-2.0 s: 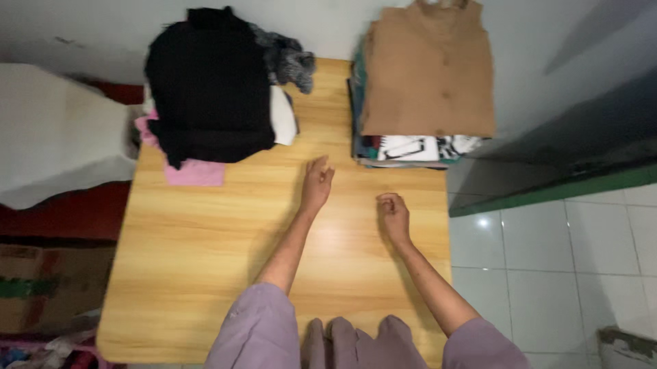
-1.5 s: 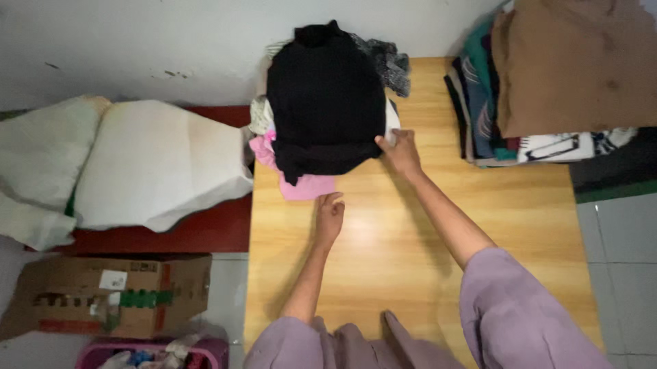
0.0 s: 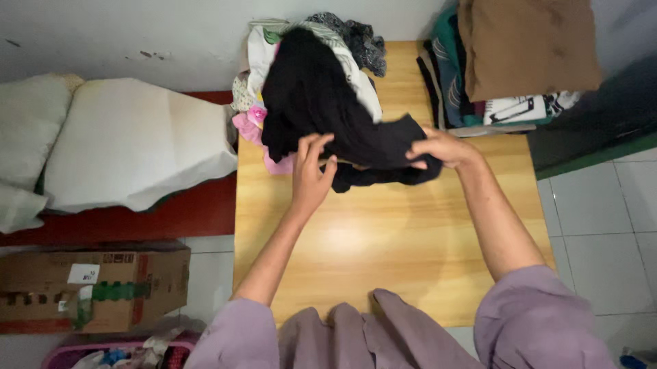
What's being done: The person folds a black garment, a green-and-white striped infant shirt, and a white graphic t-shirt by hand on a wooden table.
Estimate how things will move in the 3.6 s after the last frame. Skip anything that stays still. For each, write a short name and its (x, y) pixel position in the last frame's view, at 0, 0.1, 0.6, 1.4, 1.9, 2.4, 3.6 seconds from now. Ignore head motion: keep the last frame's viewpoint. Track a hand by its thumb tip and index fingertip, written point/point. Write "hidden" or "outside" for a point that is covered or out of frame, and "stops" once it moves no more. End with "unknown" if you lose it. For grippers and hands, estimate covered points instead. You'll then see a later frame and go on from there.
black long-sleeved top: (334, 118) (367, 174) (422, 245) (391, 213) (382, 186) (361, 157) (350, 178)
pink floral garment: (251, 119) (267, 130) (312, 223) (341, 202) (313, 157) (283, 137) (239, 137)
left hand: (334, 160)/(333, 138) (344, 161)/(351, 134) (372, 229)/(377, 204) (330, 195)/(330, 182) (270, 124)/(267, 114) (246, 96)/(243, 101) (304, 166)/(309, 158)
right hand: (412, 152)/(405, 148) (424, 174)/(417, 171) (472, 220)/(462, 210) (395, 213)/(400, 199) (426, 201)/(430, 193) (429, 185)/(438, 183) (391, 226)/(386, 214)

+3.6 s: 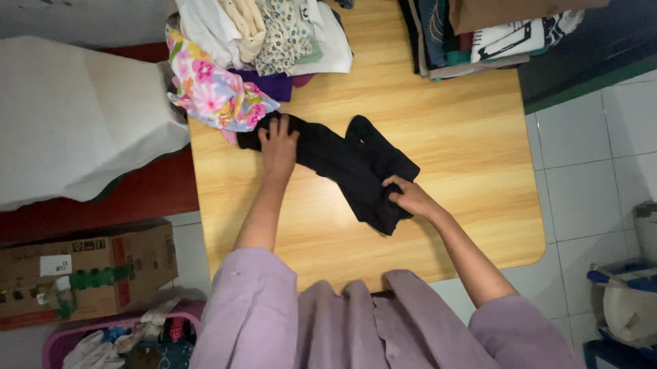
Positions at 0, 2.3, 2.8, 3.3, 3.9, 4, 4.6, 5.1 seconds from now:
black long-sleeved top: (347, 169) (384, 179) (329, 172) (329, 176) (335, 164) (336, 166) (353, 167) (354, 180)
left hand: (291, 139)/(296, 128) (346, 238)/(347, 222) (342, 246)/(338, 216) (340, 237)/(336, 211) (321, 242)/(329, 220) (340, 242)/(355, 219) (335, 239)/(339, 234) (314, 246)/(318, 234)
right hand: (392, 197)/(386, 184) (397, 61)/(397, 54) (402, 205)/(396, 195) (402, 214)/(400, 213) (409, 206)/(408, 198) (423, 196)/(422, 185) (449, 197)/(471, 188) (460, 194)/(461, 189)

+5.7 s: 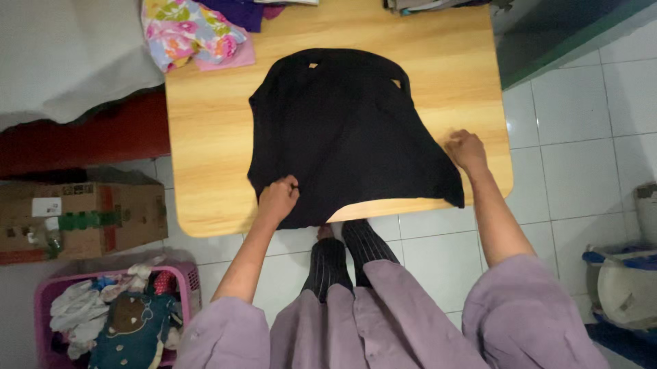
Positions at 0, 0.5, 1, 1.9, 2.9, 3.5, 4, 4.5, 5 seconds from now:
black long-sleeved top: (339, 141) (339, 149) (337, 140) (348, 155) (365, 115) (358, 116) (362, 117) (372, 122) (370, 127)
left hand: (296, 189)/(296, 184) (295, 144)/(280, 117) (292, 124)/(274, 98) (314, 118)/(288, 89) (302, 97)/(295, 67) (302, 163)/(294, 143) (289, 193)/(280, 175) (288, 175)/(282, 154) (297, 121)/(288, 100)
right hand: (446, 142)/(453, 136) (410, 101)/(407, 101) (401, 69)/(403, 66) (386, 118)/(387, 114) (463, 86)/(478, 72) (470, 123)/(477, 130) (479, 175)/(494, 160) (445, 149)/(451, 129) (464, 78)/(475, 65)

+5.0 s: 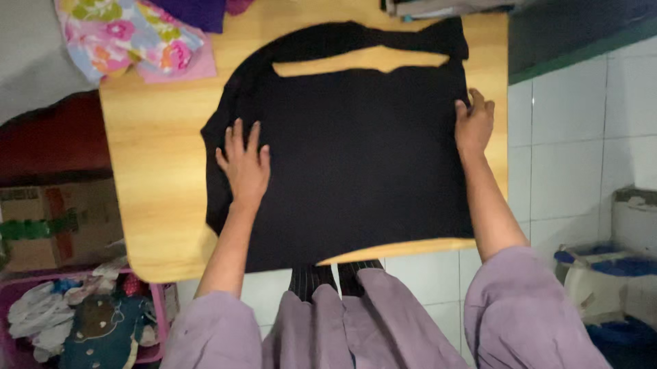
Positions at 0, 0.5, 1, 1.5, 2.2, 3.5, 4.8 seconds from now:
black long-sleeved top: (349, 159) (351, 154) (351, 154) (351, 154) (354, 159) (332, 159) (343, 122)
left hand: (266, 149)/(255, 124) (289, 110)/(271, 82) (283, 146)/(262, 121) (267, 207)/(248, 187) (262, 248)/(273, 221) (248, 178)/(220, 174) (295, 191)/(284, 185)
right hand: (459, 103)/(472, 89) (418, 82)/(426, 63) (441, 126)/(460, 106) (446, 180)/(468, 165) (474, 220)/(472, 201) (423, 134)/(425, 116) (380, 202)/(385, 177)

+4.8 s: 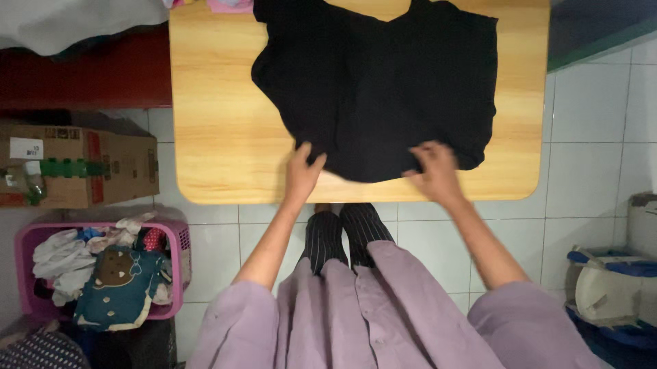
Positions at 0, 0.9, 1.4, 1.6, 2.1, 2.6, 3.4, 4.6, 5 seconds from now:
black long-sleeved top: (380, 90) (379, 86) (372, 128) (359, 133) (358, 145) (367, 147) (372, 146) (373, 99) (368, 101)
left hand: (324, 157)/(314, 151) (299, 100)/(293, 94) (301, 178)/(297, 159) (295, 219)/(289, 187) (246, 222)/(228, 206) (314, 183)/(313, 160) (316, 109)/(310, 89) (350, 165)/(349, 137) (352, 209)/(347, 188)
right hand: (408, 175)/(416, 149) (413, 174)/(429, 155) (418, 172)/(430, 154) (423, 169)/(431, 142) (427, 166)/(449, 139) (465, 182)/(465, 175) (469, 54)/(467, 49) (463, 188)/(471, 168) (479, 166)/(480, 158)

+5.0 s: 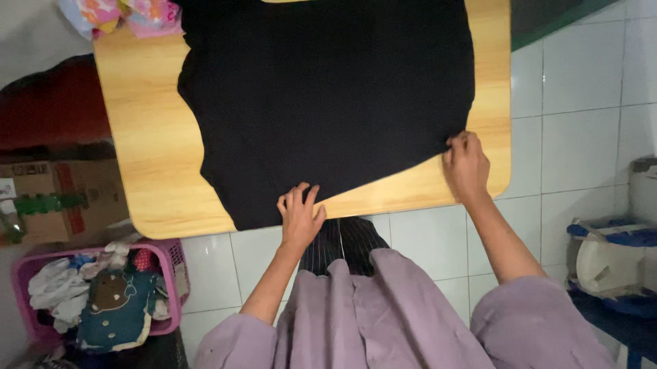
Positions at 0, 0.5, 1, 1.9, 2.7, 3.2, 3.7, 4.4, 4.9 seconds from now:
black long-sleeved top: (323, 94) (321, 103) (317, 97) (341, 101) (341, 101) (341, 101) (341, 101) (330, 117) (323, 118)
left hand: (322, 207)/(316, 186) (306, 200)/(308, 190) (305, 200)/(307, 193) (260, 174)/(237, 157) (303, 77)/(289, 49) (299, 80)/(285, 53) (323, 173)/(315, 145) (298, 219)/(287, 200) (276, 206)/(272, 189)
right hand: (450, 151)/(450, 142) (430, 151)/(442, 139) (435, 147)/(444, 142) (423, 137)/(432, 115) (428, 30)/(436, 7) (473, 85)/(490, 63) (423, 145)/(440, 122) (424, 184)/(424, 168) (416, 176)/(417, 172)

